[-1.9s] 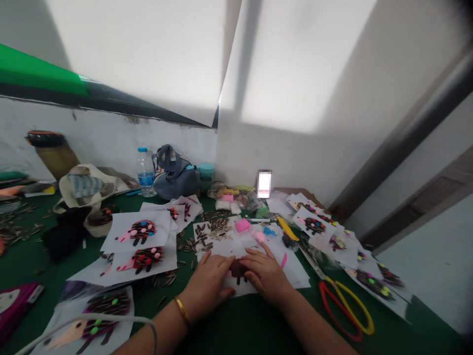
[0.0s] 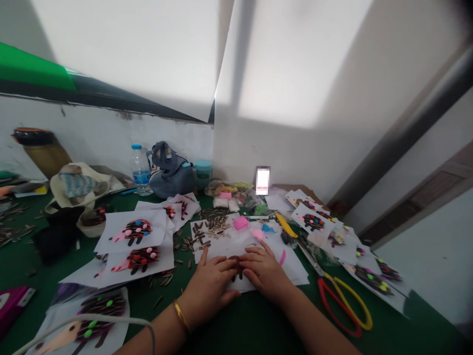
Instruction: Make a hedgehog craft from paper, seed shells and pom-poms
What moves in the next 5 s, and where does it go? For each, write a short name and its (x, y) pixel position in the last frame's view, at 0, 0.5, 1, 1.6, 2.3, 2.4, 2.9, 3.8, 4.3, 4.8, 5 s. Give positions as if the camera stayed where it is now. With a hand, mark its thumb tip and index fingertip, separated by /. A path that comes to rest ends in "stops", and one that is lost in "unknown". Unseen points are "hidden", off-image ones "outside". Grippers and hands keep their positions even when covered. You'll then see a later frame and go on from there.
handful of seed shells: hidden hidden hidden hidden hidden hidden hidden hidden hidden (204, 220) (196, 236)
left hand: (237, 297)/(244, 273) (238, 296)/(245, 273) (238, 296)/(244, 273) (237, 292)/(242, 265) (217, 262)/(227, 250) (216, 264)/(227, 252) (222, 261)/(226, 254) (225, 214)/(216, 209) (220, 216)/(217, 210) (209, 203)/(210, 204) (201, 219)/(201, 229)
right hand: (244, 270)/(238, 267) (245, 269)/(239, 269) (245, 269)/(238, 270) (244, 272)/(236, 264) (245, 274)/(235, 264) (242, 277)/(232, 268) (246, 265)/(239, 253) (246, 265)/(240, 253) (246, 265)/(239, 255) (246, 266)/(240, 255) (250, 265)/(243, 250)

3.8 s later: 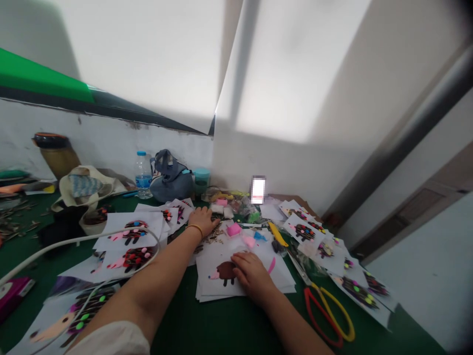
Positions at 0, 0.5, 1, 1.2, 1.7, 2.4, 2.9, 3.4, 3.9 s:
handful of seed shells: hidden hidden (199, 224) (190, 238) (188, 252) (195, 259) hidden hidden hidden
dark seed shell: hidden hidden hidden hidden hidden hidden hidden (219, 265) (228, 262)
left hand: (220, 220)/(211, 215) (215, 222)/(213, 216) (204, 208)/(205, 210) (196, 223)/(195, 232) (196, 242)/(194, 245) (199, 243)/(198, 249) (207, 245)/(210, 245) (220, 255)/(217, 262) (212, 246)/(211, 254)
right hand: (236, 270)/(231, 259) (236, 270)/(230, 260) (235, 271)/(231, 260) (240, 270)/(234, 256) (245, 262)/(239, 256) (241, 266)/(237, 255) (237, 256)/(232, 247) (221, 260)/(219, 258) (231, 257)/(229, 258)

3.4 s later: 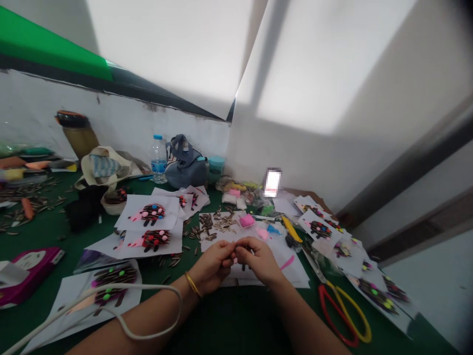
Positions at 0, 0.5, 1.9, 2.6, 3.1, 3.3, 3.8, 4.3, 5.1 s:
left hand: (237, 243)/(232, 250) (227, 234)/(225, 241) (222, 234)/(225, 240) (224, 234)/(225, 240) (224, 233)/(225, 240) (224, 236)/(226, 240) (239, 245)/(243, 243) (239, 245)/(238, 250) (238, 245)/(236, 253)
right hand: (237, 248)/(234, 246) (244, 246)/(243, 247) (243, 250)/(238, 250) (242, 252)/(240, 253) (242, 254)/(241, 253) (241, 253)/(240, 250) (236, 255)/(234, 249) (240, 251)/(239, 252) (241, 251)/(239, 251)

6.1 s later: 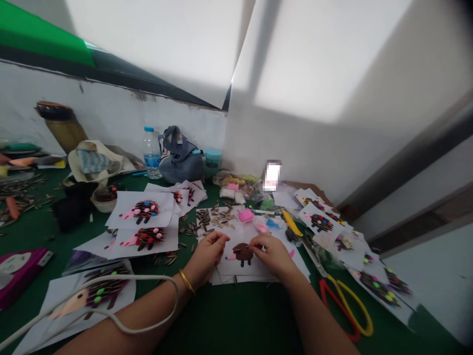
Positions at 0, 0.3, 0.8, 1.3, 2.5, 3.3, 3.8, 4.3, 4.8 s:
left hand: (229, 236)/(227, 241) (229, 237)/(228, 241) (229, 237)/(228, 240) (229, 236)/(228, 241) (235, 242)/(231, 247) (235, 246)/(235, 252) (234, 244)/(234, 251) (225, 234)/(225, 238) (226, 234)/(226, 238)
right hand: (252, 247)/(248, 249) (246, 254)/(240, 256) (242, 253)/(236, 253) (241, 253)/(234, 252) (236, 252)/(233, 250) (237, 250)/(235, 242) (239, 248)/(239, 251) (246, 240)/(243, 242) (244, 242)/(241, 245)

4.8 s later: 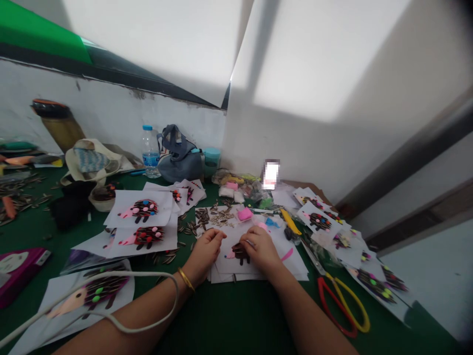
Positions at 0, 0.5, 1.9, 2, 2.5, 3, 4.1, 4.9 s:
dark seed shell: hidden hidden hidden hidden hidden hidden (236, 245) (244, 236)
left hand: (225, 233)/(225, 237) (225, 233)/(225, 237) (227, 233)/(227, 239) (227, 233)/(227, 239) (227, 233)/(227, 239) (227, 234)/(227, 239) (236, 246)/(236, 252) (228, 236)/(230, 239)

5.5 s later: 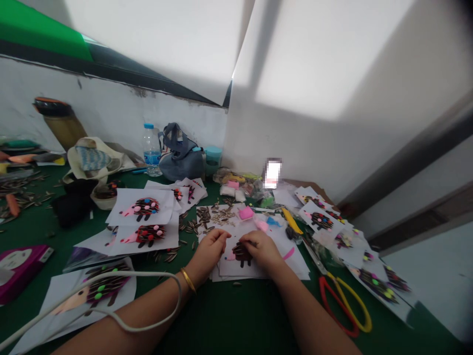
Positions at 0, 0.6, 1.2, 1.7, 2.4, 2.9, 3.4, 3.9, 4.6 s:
right hand: (245, 242)/(238, 243) (242, 242)/(237, 243) (242, 243)/(237, 245) (245, 245)/(237, 244) (248, 240)/(242, 239) (246, 257)/(241, 257) (249, 255)/(244, 257) (245, 257)/(242, 259) (243, 257)/(240, 259)

